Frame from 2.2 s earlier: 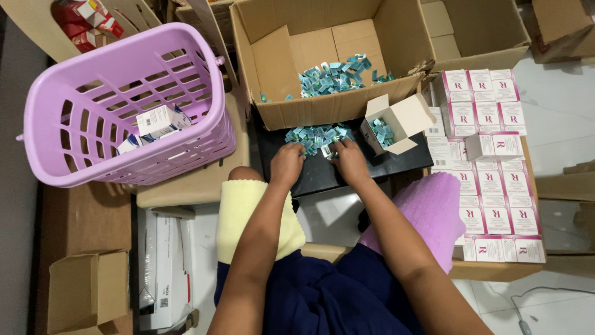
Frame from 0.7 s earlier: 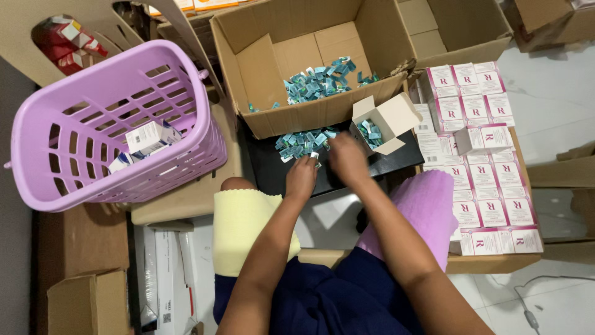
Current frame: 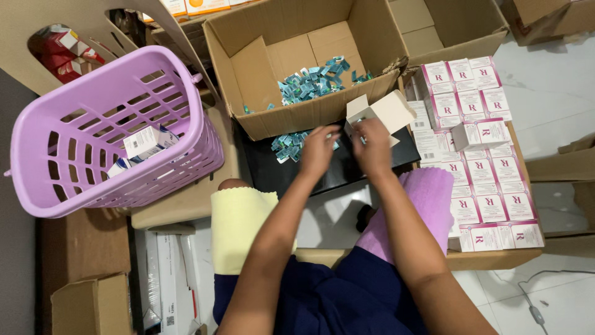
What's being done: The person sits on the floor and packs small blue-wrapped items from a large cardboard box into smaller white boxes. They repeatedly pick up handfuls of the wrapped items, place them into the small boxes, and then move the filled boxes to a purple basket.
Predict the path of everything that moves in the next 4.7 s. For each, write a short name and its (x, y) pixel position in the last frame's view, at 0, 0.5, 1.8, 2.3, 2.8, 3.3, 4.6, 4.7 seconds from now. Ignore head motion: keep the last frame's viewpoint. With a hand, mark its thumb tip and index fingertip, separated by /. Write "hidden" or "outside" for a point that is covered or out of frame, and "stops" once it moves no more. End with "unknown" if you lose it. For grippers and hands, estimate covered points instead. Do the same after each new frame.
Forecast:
left hand: (338, 136)/(337, 129) (311, 164)/(309, 161) (313, 166)/(311, 159) (322, 157)/(318, 154) (342, 119)/(343, 112) (327, 137)/(326, 138) (289, 182)/(285, 176) (292, 181)/(288, 176)
right hand: (356, 134)/(352, 128) (339, 146)/(336, 142) (323, 159)/(317, 152) (368, 134)/(370, 121) (361, 134)/(362, 126) (339, 151)/(338, 151) (318, 161)/(312, 154) (317, 161)/(315, 158)

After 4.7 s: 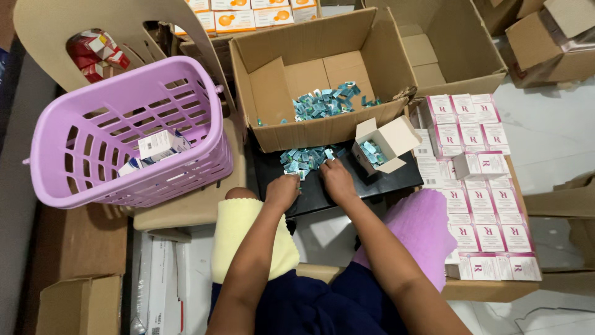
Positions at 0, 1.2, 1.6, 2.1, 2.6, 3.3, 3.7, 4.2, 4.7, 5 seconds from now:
left hand: (299, 191)/(295, 186) (312, 175)/(308, 165) (312, 167)/(312, 163) (337, 156)/(335, 154) (314, 161)/(315, 157) (303, 177)/(299, 174) (299, 170)/(298, 169) (309, 166)/(307, 166) (374, 137)/(372, 129) (303, 167)/(299, 165)
right hand: (325, 173)/(323, 170) (335, 163)/(334, 156) (339, 160)/(338, 157) (382, 143)/(384, 136) (359, 153)/(358, 146) (313, 179)/(314, 168) (320, 179)/(317, 170) (363, 144)/(369, 140) (394, 132)/(397, 129) (329, 163)/(329, 158)

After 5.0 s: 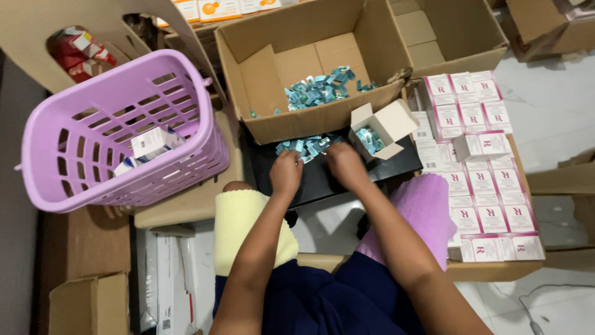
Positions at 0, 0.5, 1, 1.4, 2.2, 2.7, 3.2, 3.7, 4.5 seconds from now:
left hand: (301, 161)/(298, 158) (301, 170)/(297, 168) (363, 136)/(362, 126) (299, 170)/(300, 169) (331, 151)/(328, 146) (307, 162)/(305, 157) (291, 171)/(287, 169) (313, 157)/(305, 156) (294, 170)/(291, 164)
right hand: (327, 156)/(327, 150) (332, 149)/(335, 144) (382, 128)/(384, 123) (318, 163)/(316, 154) (381, 133)/(380, 128) (334, 153)/(331, 147) (301, 162)/(302, 160) (381, 130)/(383, 126) (301, 167)/(297, 160)

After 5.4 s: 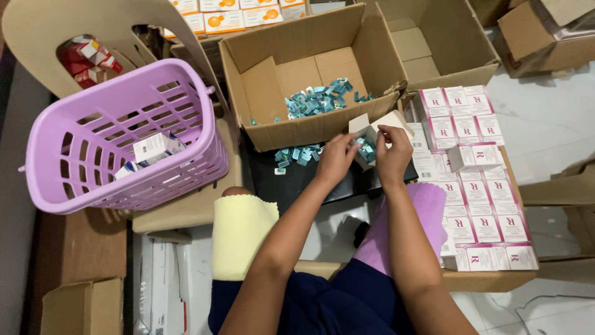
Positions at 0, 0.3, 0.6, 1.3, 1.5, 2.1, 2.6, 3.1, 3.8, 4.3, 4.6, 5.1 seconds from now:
bunch of small blue packets: (297, 155) (297, 155) (297, 155) (297, 155) (297, 155) (297, 155) (297, 155) (297, 155) (299, 148) (294, 141) (294, 144) (298, 161)
left hand: (357, 147)/(354, 139) (288, 173)/(285, 170) (274, 176)/(274, 173) (335, 152)/(332, 148) (354, 149)/(354, 139) (280, 170)/(278, 166) (286, 172)/(283, 170) (332, 149)/(330, 146) (286, 145)/(285, 138) (295, 148)/(285, 139) (298, 151)/(293, 139) (299, 164)/(295, 155)
right hand: (381, 133)/(380, 127) (315, 165)/(311, 161) (295, 171)/(294, 165) (385, 135)/(387, 130) (383, 133)/(384, 127) (317, 164)/(316, 157) (325, 157)/(318, 149) (378, 133)/(376, 127) (345, 147)/(351, 144) (301, 147)/(309, 136) (300, 152)/(300, 141) (312, 165)/(307, 153)

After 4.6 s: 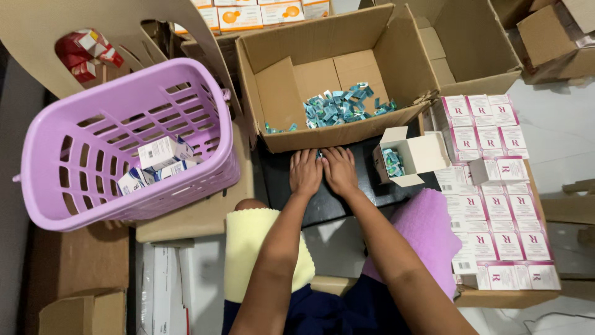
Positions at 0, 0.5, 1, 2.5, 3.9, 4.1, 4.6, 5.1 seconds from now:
bunch of small blue packets: (321, 155) (327, 178) (339, 191) (353, 203) stops
left hand: (320, 160)/(315, 146) (320, 174)/(316, 163) (339, 189)/(337, 179) (345, 197)/(346, 189) (331, 179)/(328, 172) (333, 176)/(329, 170) (346, 168)/(340, 158) (341, 156)/(337, 146)
right hand: (323, 161)/(323, 149) (336, 176)/(331, 163) (349, 183)/(354, 175) (343, 174)/(342, 169) (342, 176)/(342, 173) (367, 163)/(367, 155) (401, 151)/(405, 143) (362, 163)/(361, 158)

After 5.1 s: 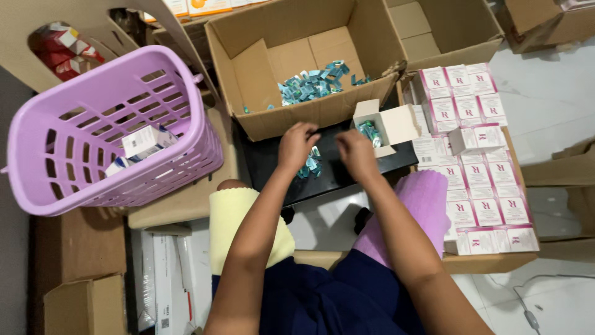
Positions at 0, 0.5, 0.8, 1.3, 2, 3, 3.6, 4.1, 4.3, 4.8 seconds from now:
left hand: (320, 136)/(316, 127) (308, 147)/(309, 148) (310, 148)/(310, 150) (355, 126)/(354, 117) (309, 167)/(313, 162) (313, 156)/(312, 151) (316, 160)/(316, 153) (316, 177)/(315, 173) (315, 174)/(314, 170) (348, 133)/(347, 126)
right hand: (341, 142)/(339, 137) (322, 143)/(323, 141) (371, 126)/(373, 122) (371, 125)/(372, 120) (351, 131)/(352, 127) (381, 122)/(383, 118) (336, 161)/(330, 153) (330, 162)/(329, 160) (368, 135)/(370, 129) (378, 128)/(378, 121)

